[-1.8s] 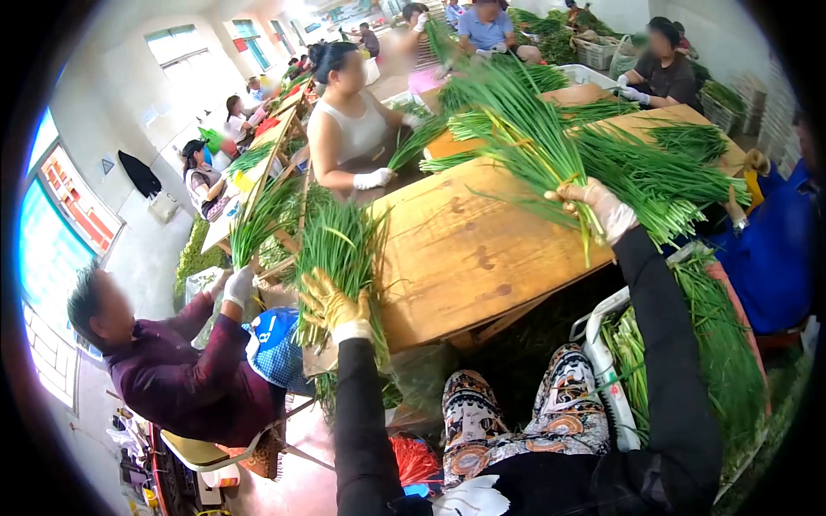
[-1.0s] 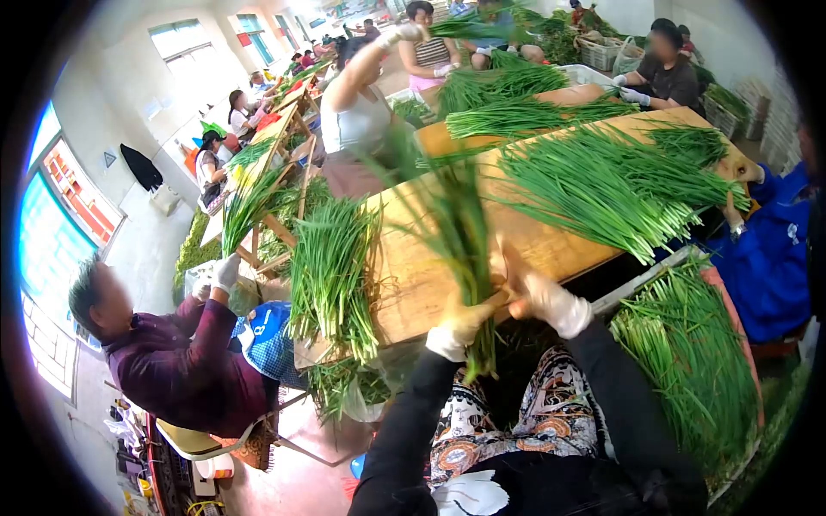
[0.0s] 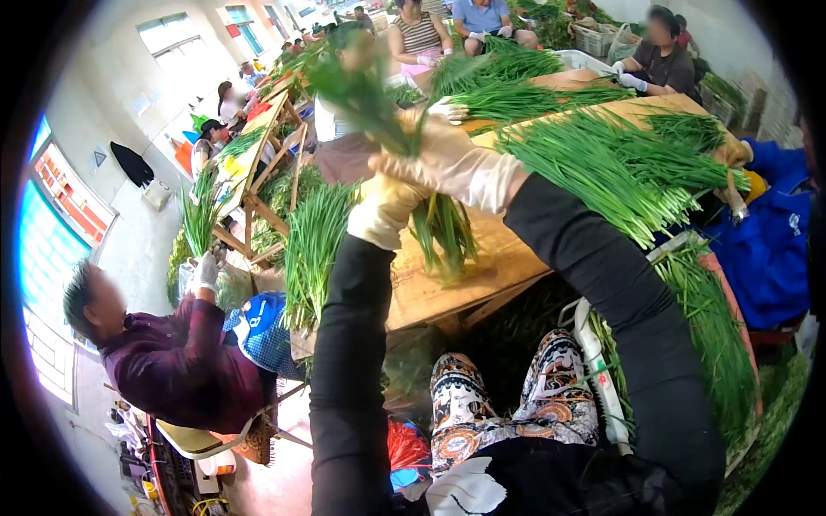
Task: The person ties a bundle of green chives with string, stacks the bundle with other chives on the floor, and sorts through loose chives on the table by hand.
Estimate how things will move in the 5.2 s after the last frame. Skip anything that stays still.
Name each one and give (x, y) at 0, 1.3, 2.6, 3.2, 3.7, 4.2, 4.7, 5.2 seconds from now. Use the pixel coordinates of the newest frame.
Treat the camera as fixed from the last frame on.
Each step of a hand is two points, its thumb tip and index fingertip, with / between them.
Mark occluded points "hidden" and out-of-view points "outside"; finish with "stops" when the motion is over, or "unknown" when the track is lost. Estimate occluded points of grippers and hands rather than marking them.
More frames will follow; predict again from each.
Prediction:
bunch of green chives: (403, 142) (372, 329) (351, 321) (356, 324) (320, 332) (338, 311) (343, 306) (306, 304)
left hand: (441, 176)/(420, 127) (333, 317)/(356, 297) (319, 305)/(339, 285) (309, 304)/(331, 290) (234, 323)/(244, 329) (246, 289)/(266, 284) (260, 277)/(282, 280) (216, 285)/(234, 284)
right hand: (376, 157)/(376, 131) (490, 326)/(479, 310) (454, 310)/(447, 299) (491, 270)/(479, 263) (576, 298)/(560, 305) (460, 333)/(457, 295) (482, 303)/(465, 295) (557, 361)/(551, 346)

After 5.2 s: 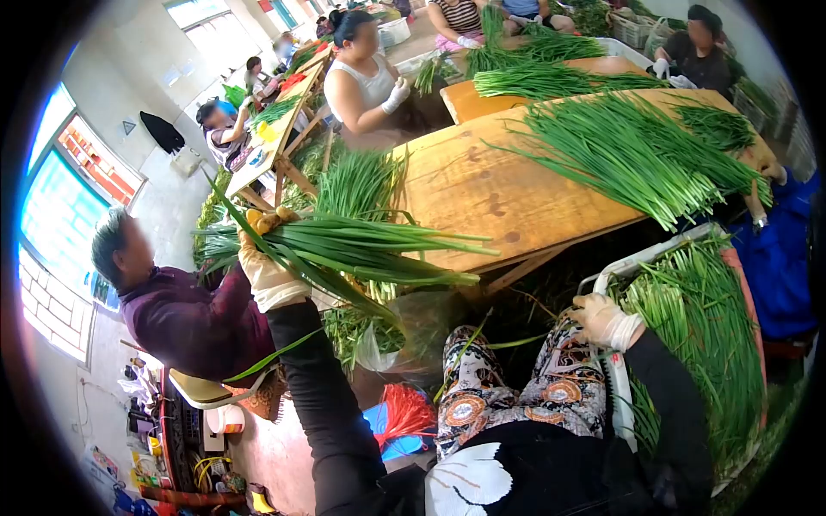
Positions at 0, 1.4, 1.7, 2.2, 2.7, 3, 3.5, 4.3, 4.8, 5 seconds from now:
bunch of green chives: (329, 245) (352, 249) (334, 248) (327, 268) (296, 271) (340, 269) (336, 284) (330, 287) (489, 175) (590, 162)
left hand: (243, 223)/(261, 222) (275, 221)/(291, 222) (255, 219)/(274, 219) (229, 252)/(243, 254) (207, 273)/(216, 266) (240, 249)/(255, 247) (256, 263)/(268, 259) (247, 263)/(259, 264) (484, 187)/(457, 155) (557, 275)/(497, 160)
right hand: (571, 330)/(567, 314) (555, 312)/(556, 338) (555, 336)/(557, 338) (584, 319)/(587, 320) (571, 341)/(564, 313) (487, 317)/(485, 273) (552, 311)/(537, 311) (530, 273)/(533, 270) (475, 293)/(468, 186) (550, 186)/(532, 153)

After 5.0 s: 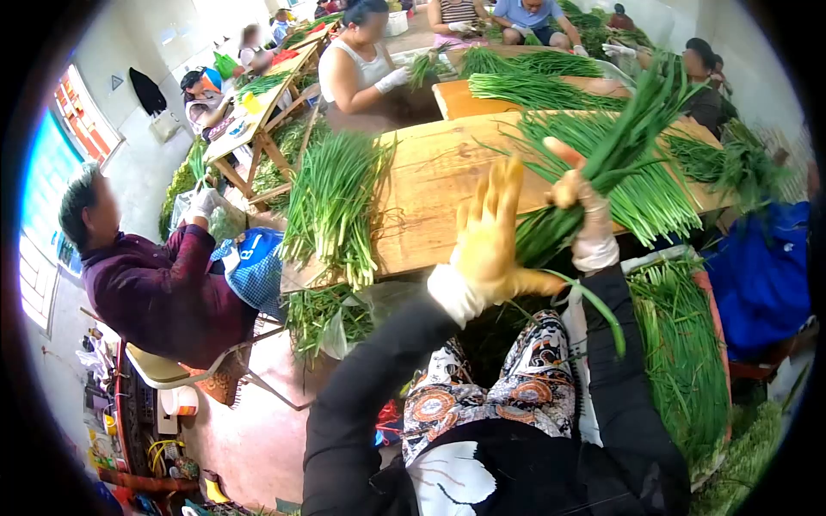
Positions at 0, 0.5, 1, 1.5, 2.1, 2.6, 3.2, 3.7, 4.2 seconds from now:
bunch of green chives: (600, 168) (637, 235) (621, 251) (620, 255) (610, 236) (649, 254) (627, 231) (585, 178) (491, 136)
left hand: (559, 269)/(519, 150) (516, 322)/(520, 321) (484, 326)/(480, 317) (477, 331)/(479, 336) (517, 313)/(524, 315) (460, 337)/(460, 310) (548, 344)/(529, 257) (562, 290)/(557, 271) (483, 272)/(462, 238)
right hand: (563, 184)/(543, 152) (662, 207)/(647, 181) (655, 211)/(643, 200) (655, 229)/(644, 213) (616, 226)/(601, 216) (675, 221)/(662, 213) (621, 214)/(612, 208) (580, 163)/(604, 144) (493, 147)/(495, 129)

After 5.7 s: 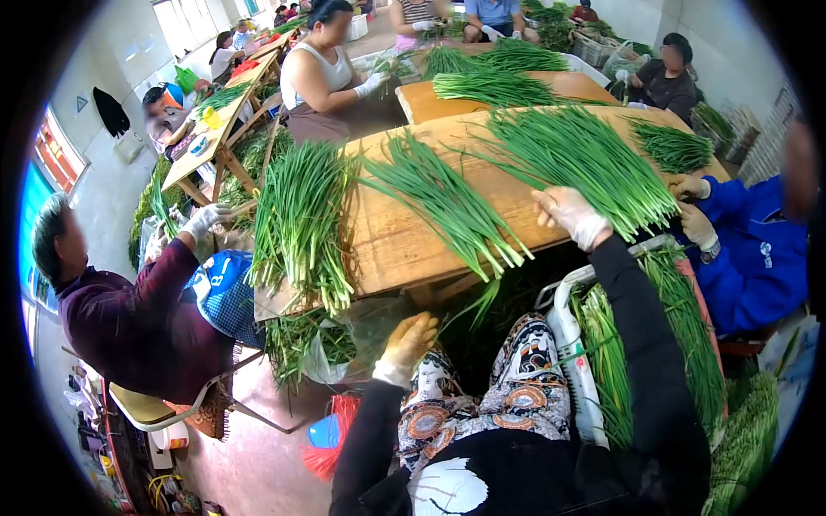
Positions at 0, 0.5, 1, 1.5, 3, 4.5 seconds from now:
bunch of green chives: (445, 206) (444, 206) (433, 218) (444, 218) (410, 245) (432, 243)
left hand: (422, 322)/(425, 317) (484, 255)/(489, 260) (444, 273)/(458, 273) (462, 280)/(478, 277) (432, 288)/(438, 270) (470, 288)/(472, 283)
right hand: (531, 195)/(538, 202) (521, 274)/(524, 262) (542, 267)/(535, 263) (642, 82)/(637, 62) (462, 299)/(464, 308) (477, 309)/(479, 329)

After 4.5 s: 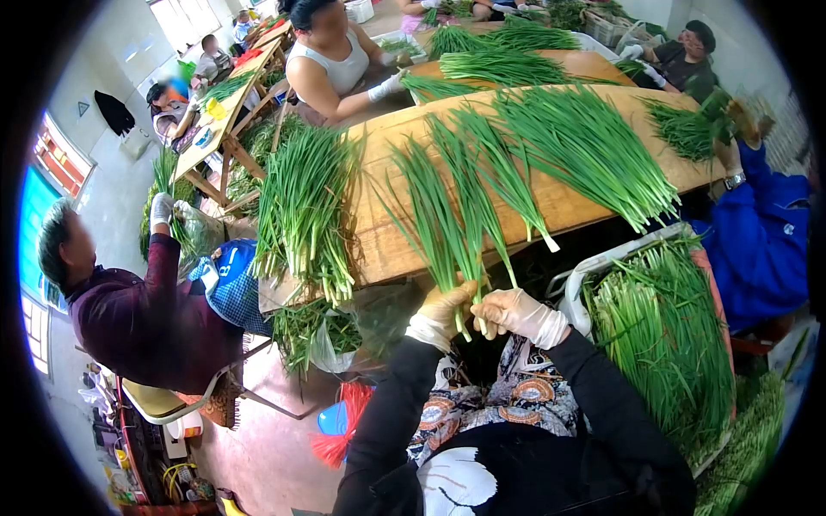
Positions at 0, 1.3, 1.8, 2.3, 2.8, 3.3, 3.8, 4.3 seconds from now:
bunch of green chives: (432, 232) (434, 219) (437, 216) (388, 189) (420, 211) (442, 212) (438, 221) (437, 226)
left hand: (473, 280)/(476, 274) (463, 271)/(461, 267) (475, 282)/(479, 267) (447, 230)/(440, 228) (449, 261)/(464, 261) (475, 271)/(478, 271) (475, 282)/(476, 275) (478, 281)/(478, 276)
right hand: (479, 304)/(481, 323) (518, 287)/(534, 281) (514, 277)/(511, 293) (506, 374)/(514, 366) (556, 221)/(556, 237) (499, 296)/(494, 311) (492, 284)/(485, 294) (490, 277)/(496, 284)

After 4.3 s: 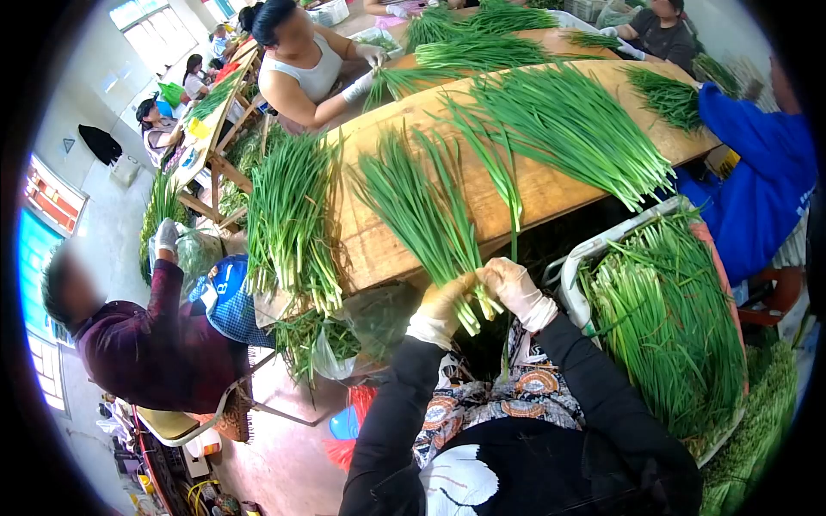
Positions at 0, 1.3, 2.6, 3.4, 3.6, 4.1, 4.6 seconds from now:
bunch of green chives: (419, 226) (416, 224) (412, 237) (397, 210) (376, 179) (435, 210) (473, 176)
left hand: (467, 278)/(467, 272) (467, 282)/(463, 261) (433, 308)/(447, 292) (421, 262)/(440, 248) (419, 252)/(437, 234) (476, 269)/(482, 261) (536, 302)/(518, 279)
right hand: (479, 273)/(486, 280) (500, 289)/(484, 296) (448, 257)/(456, 257) (475, 334)/(475, 319) (480, 332)/(481, 325) (489, 295)/(500, 297) (481, 263)/(486, 230)

